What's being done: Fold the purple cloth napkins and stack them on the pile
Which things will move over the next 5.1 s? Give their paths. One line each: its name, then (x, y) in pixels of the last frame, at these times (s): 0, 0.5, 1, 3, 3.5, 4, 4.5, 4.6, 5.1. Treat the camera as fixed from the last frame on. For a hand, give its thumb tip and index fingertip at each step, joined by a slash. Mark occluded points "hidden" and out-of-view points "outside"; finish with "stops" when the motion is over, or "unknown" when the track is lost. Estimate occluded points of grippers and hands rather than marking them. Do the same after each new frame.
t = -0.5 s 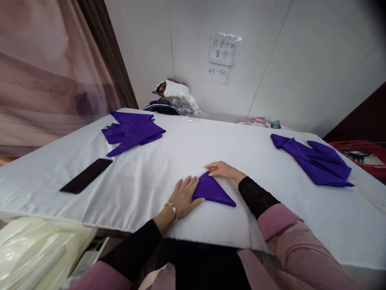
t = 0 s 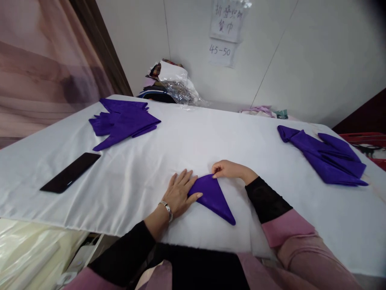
purple cloth napkin: (209, 194) (210, 200) (204, 200) (201, 198) (211, 204) (212, 202) (220, 201) (220, 205) (221, 200)
left hand: (201, 193)/(198, 177) (197, 190)/(197, 176) (193, 187)/(196, 176) (192, 186)/(190, 179) (198, 183)/(205, 173) (210, 161)/(210, 155) (226, 188)/(222, 185) (227, 193)/(224, 189) (231, 178)/(228, 179)
right hand: (213, 178)/(213, 177) (217, 184)/(220, 184) (196, 209)/(193, 185) (198, 204)/(196, 184) (211, 190)/(200, 176) (215, 188)/(210, 180) (229, 178)/(226, 176) (232, 176)/(228, 174) (230, 170)/(227, 168)

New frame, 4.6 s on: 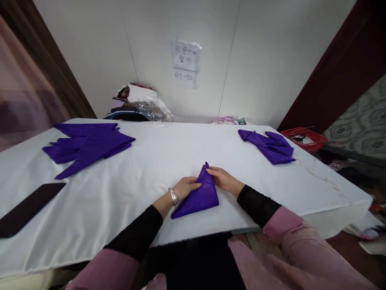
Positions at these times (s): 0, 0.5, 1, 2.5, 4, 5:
purple cloth napkin: (200, 196) (201, 193) (199, 188) (207, 181) hidden (259, 143)
left hand: (205, 185)/(203, 185) (206, 174)/(205, 176) (203, 170)/(204, 171) (207, 174)/(205, 175) (191, 166)/(190, 167) (191, 167)/(190, 168)

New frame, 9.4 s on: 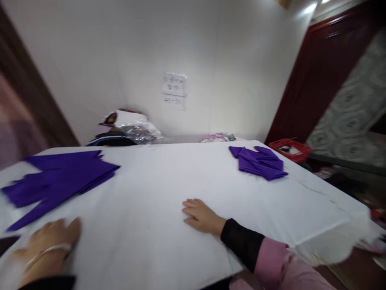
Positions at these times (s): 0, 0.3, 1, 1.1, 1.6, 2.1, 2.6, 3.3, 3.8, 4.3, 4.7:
purple cloth napkin: (69, 181) (69, 181) (73, 185) (71, 187) (89, 177) (150, 221) (148, 216) (154, 214) (170, 233) (204, 181) (204, 185)
right hand: (185, 222)/(181, 216) (189, 224)/(183, 215) (190, 227)/(183, 216) (190, 227)/(182, 217) (189, 223)/(184, 213) (196, 204)/(191, 198) (194, 217)/(188, 208) (195, 214)/(192, 216) (194, 245)/(192, 247) (224, 175)/(218, 174) (210, 190)/(206, 191)

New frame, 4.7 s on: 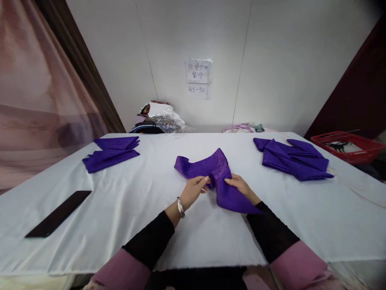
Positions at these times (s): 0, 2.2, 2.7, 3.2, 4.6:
purple cloth napkin: (217, 175) (189, 106) (204, 176) (199, 191) (192, 200)
left hand: (209, 177)/(211, 183) (141, 83)/(141, 98) (172, 198)/(169, 211) (163, 214)/(158, 228) (145, 240)/(159, 234)
right hand: (224, 181)/(220, 181) (257, 97)/(255, 97) (244, 166)/(241, 166) (241, 207)/(246, 194) (248, 204)/(240, 204)

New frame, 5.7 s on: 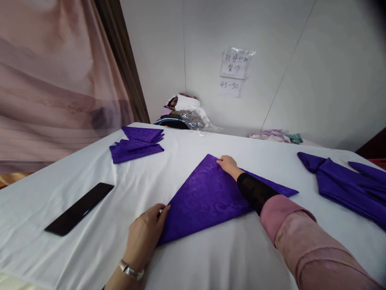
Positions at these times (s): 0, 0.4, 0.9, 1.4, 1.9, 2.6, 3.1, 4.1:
purple cloth napkin: (208, 197) (206, 195) (206, 194) (210, 189) (210, 189) (210, 189) (220, 189) (215, 187)
left hand: (168, 207)/(167, 212) (162, 208)/(162, 212) (162, 208)/(162, 210) (163, 206)/(161, 209) (199, 231)/(195, 204) (193, 227)/(191, 202) (193, 225)/(191, 202) (195, 220)/(191, 202)

